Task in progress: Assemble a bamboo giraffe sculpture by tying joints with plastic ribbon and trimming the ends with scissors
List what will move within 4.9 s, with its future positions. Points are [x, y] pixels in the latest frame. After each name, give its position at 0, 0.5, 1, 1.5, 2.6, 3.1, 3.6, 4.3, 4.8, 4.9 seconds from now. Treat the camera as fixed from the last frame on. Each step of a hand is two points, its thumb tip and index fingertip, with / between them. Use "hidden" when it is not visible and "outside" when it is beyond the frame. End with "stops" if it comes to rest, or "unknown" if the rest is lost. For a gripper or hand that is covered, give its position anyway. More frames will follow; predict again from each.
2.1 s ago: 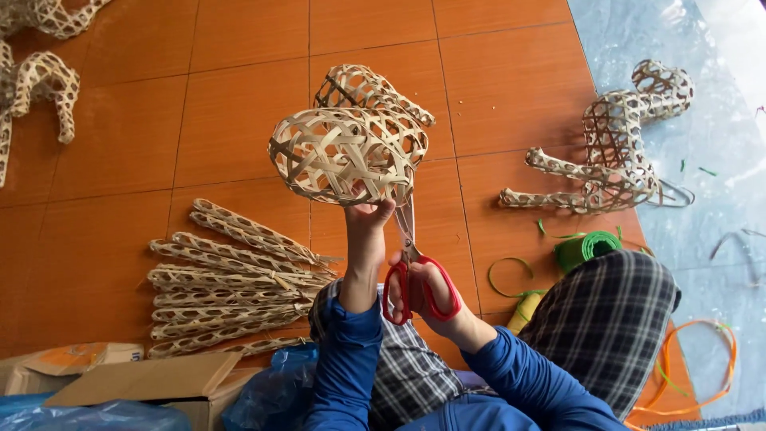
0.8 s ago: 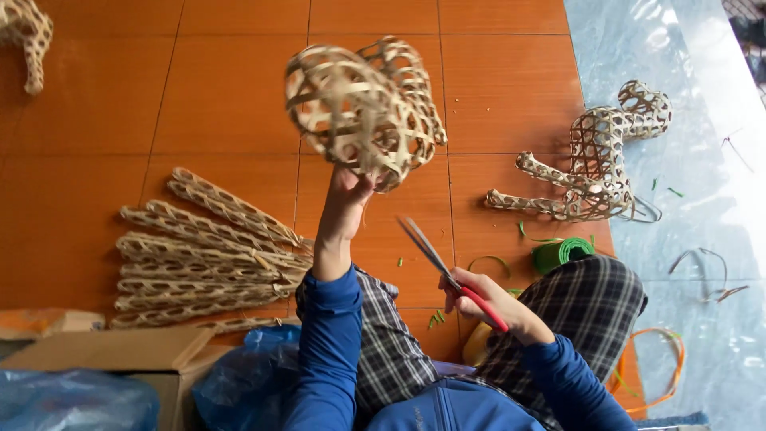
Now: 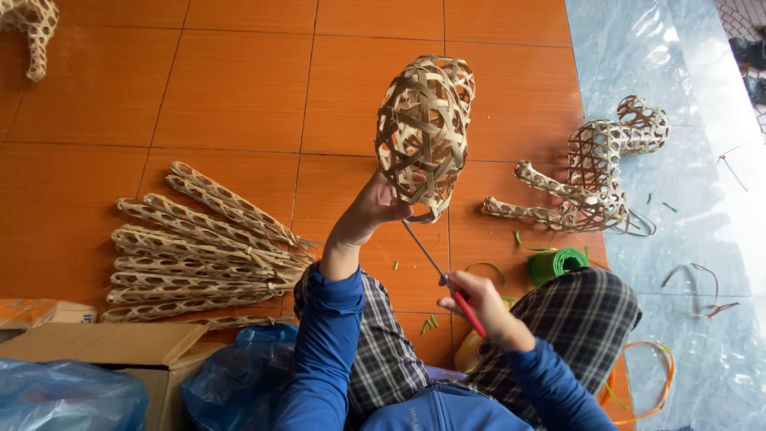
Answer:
woven bamboo giraffe body: [427, 129] [463, 149] [462, 162] [459, 164] [426, 120] [412, 125] [414, 120] [415, 111] [424, 125] [425, 122]
red-handled scissors: [445, 281] [446, 315] stops
left hand: [420, 214]/[417, 155] [462, 243]/[459, 189] [438, 198]/[424, 160] [417, 204]/[427, 156] [417, 190]/[384, 148] [393, 168]/[355, 135] [373, 190]/[328, 152] [383, 167]/[358, 145] [380, 181]/[350, 153] [374, 186]/[341, 155]
right hand: [436, 303]/[440, 285] [454, 258]/[458, 246] [484, 220]/[510, 183] [487, 213]/[477, 212] [414, 164]/[442, 118] [498, 186]/[535, 145] [527, 182]/[550, 141] [516, 165]/[549, 137] [516, 160]/[544, 132] [517, 161]/[542, 134]

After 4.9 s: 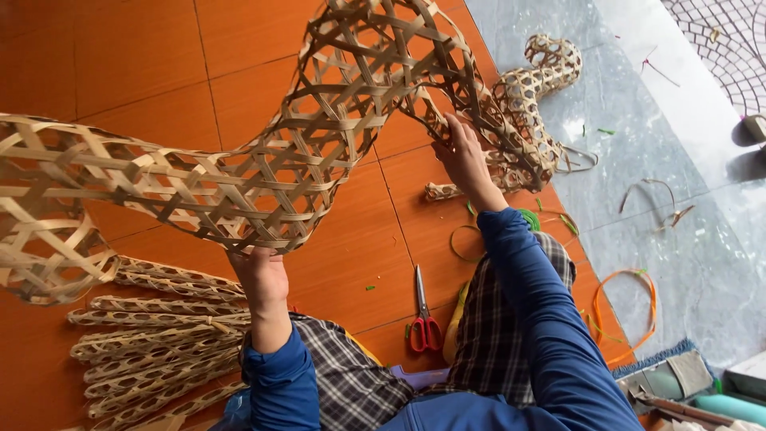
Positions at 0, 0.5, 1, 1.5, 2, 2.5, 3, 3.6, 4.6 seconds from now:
woven bamboo giraffe body: [314, 146] [296, 156] [277, 149] [277, 129] [321, 191] [311, 182] [339, 187] [339, 187] [328, 162]
woven bamboo leg tube: [177, 285] [177, 285] [177, 285] [177, 285] [205, 296] [187, 288] [130, 217] [504, 222] [462, 206]
left hand: [274, 236]/[230, 216] [265, 234]/[238, 216] [243, 219]/[216, 213] [213, 248]/[185, 213] [271, 304]/[272, 307] [265, 302]/[266, 299] [233, 285]/[227, 274] [334, 205]/[332, 199] [284, 191]/[292, 190]
right hand: [431, 146]/[443, 111] [441, 151]/[444, 123] [426, 167]/[423, 167] [425, 179]/[429, 173] [433, 192]/[433, 168] [427, 191]/[436, 191] [444, 205]/[448, 198] [424, 211]/[409, 198] [429, 199]/[421, 178]

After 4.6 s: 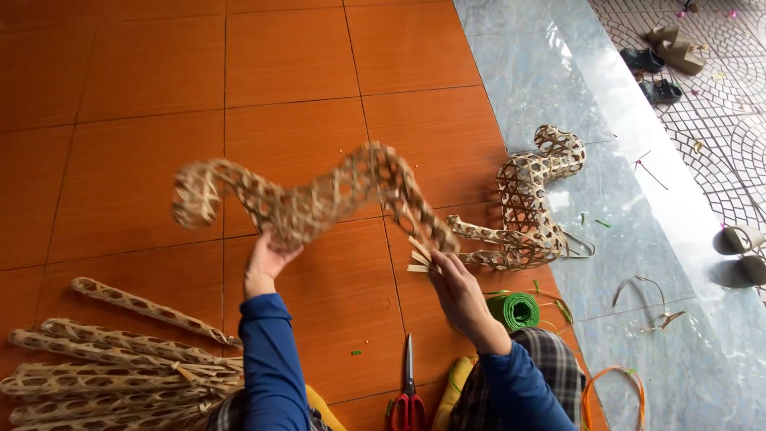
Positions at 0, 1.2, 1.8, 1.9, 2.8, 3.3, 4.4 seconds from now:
woven bamboo giraffe body: [323, 201] [350, 209] [358, 205] [352, 212] [351, 209] [347, 198] [316, 229]
woven bamboo leg tube: [461, 287] hidden [425, 343] [416, 340] [409, 329] [383, 291] [364, 287]
left hand: [274, 228]/[282, 227] [358, 297]/[340, 279] [364, 286]/[349, 279] [362, 283]/[341, 275] [348, 276]/[307, 252] [353, 266]/[312, 246] [349, 256]/[308, 240]
right hand: [429, 274]/[424, 252] [371, 274]/[381, 256] [377, 290]/[387, 281] [375, 289]/[384, 278] [370, 272]/[370, 269] [360, 281]/[364, 266] [339, 280]/[346, 273]

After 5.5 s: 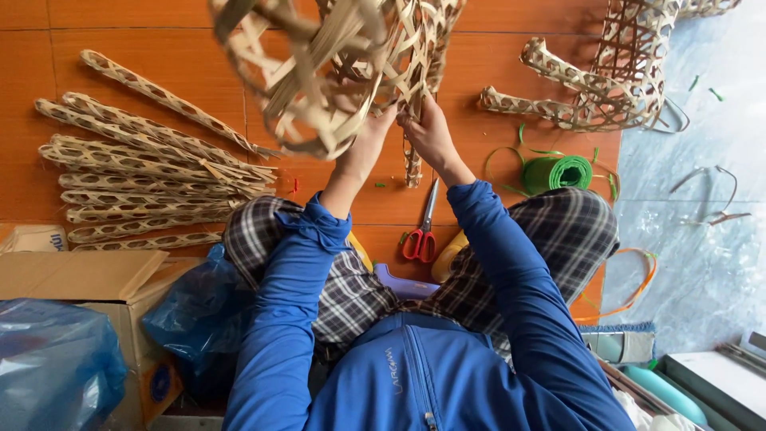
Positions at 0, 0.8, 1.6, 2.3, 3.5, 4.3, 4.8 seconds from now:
woven bamboo giraffe body: [371, 60] [386, 63] [388, 106] [406, 111] [419, 134] stops
woven bamboo leg tube: [413, 138] [391, 168] [404, 212] [421, 222] [422, 244] stops
green plastic ribbon strip: hidden hidden hidden [531, 230] [397, 186] [461, 174] [466, 204]
left hand: [387, 105]/[370, 86] [334, 104]/[307, 105] [369, 137]/[362, 140] [384, 147]/[374, 159] [389, 189]/[393, 192] [397, 192]/[391, 176] [391, 182]/[390, 177]
right hand: [390, 110]/[400, 105] [364, 167]/[383, 151] [430, 188]/[427, 185] [458, 212]/[461, 209] [395, 193]/[393, 185] [407, 172]/[404, 165] [402, 177]/[393, 177]

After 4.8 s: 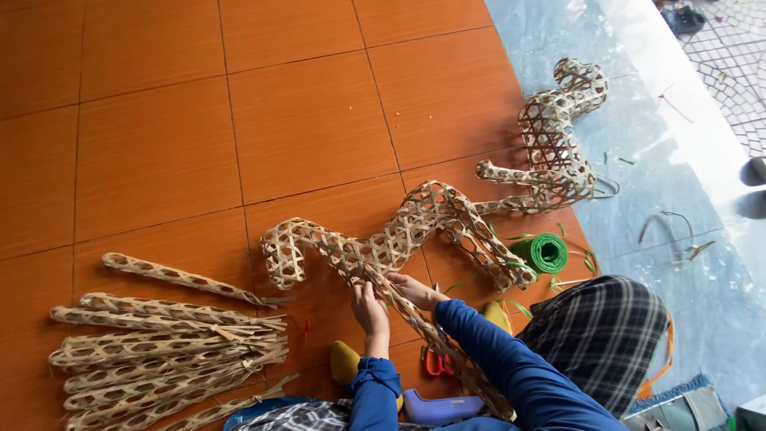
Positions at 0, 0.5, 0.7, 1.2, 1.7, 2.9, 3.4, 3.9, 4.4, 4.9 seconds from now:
green plastic ribbon strip: [445, 289] [443, 289] [442, 285] [467, 284] [459, 284] [361, 296] [359, 293] [371, 296] [402, 276] [379, 286]
left hand: [375, 292]/[373, 287] [360, 298]/[360, 295] [356, 289]/[356, 294] [374, 289]/[371, 278] [366, 281]/[360, 277] [341, 280]/[347, 281] [347, 278]/[357, 282] [359, 279]/[358, 281] [359, 287]/[358, 279] [355, 287]/[352, 275]
right hand: [384, 283]/[376, 285] [389, 291]/[383, 290] [387, 292]/[380, 288] [367, 282]/[375, 285] [373, 284]/[374, 285] [370, 281]/[368, 272] [361, 279]/[356, 290] [357, 287]/[354, 288] [361, 285]/[351, 269] [363, 289]/[362, 284]

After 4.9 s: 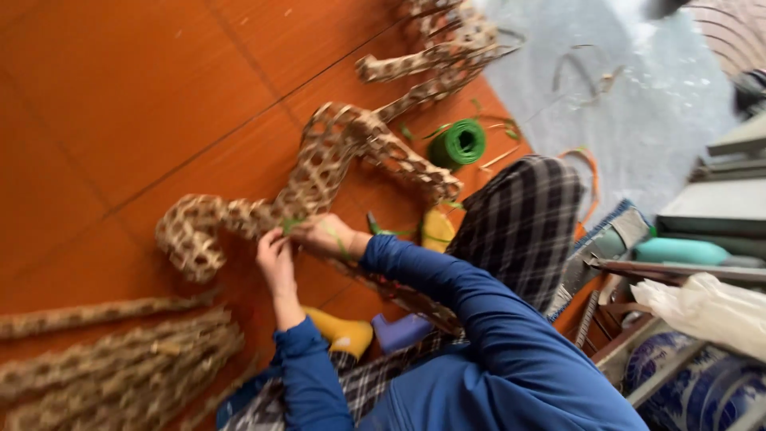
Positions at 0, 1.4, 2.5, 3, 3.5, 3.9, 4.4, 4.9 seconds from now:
woven bamboo giraffe body: [309, 186] [309, 186] [309, 186] [309, 186] [309, 186] [309, 186] [268, 165] [242, 131]
red-handled scissors: [377, 230] [377, 230] [372, 240] [344, 255] [367, 309] stops
woven bamboo leg tube: [381, 287] [381, 287] [381, 287] [381, 287] [381, 287] [381, 287] [322, 294] [245, 320]
green plastic ribbon strip: [314, 230] [330, 176] [316, 171] [340, 195] [370, 168] [350, 203] [321, 208] [227, 235]
left hand: [290, 239]/[281, 228] [293, 233]/[295, 239] [284, 226]/[286, 227] [310, 221]/[315, 220] [365, 241]/[368, 242] [291, 245]/[289, 247] [196, 206]/[198, 206] [179, 204]/[179, 202]
right hand: [296, 242]/[293, 236] [432, 80]/[445, 88] [381, 255]/[380, 240] [333, 260]/[334, 248] [353, 242]/[343, 228] [371, 221]/[365, 221] [348, 215]/[342, 211] [244, 243]/[241, 242]

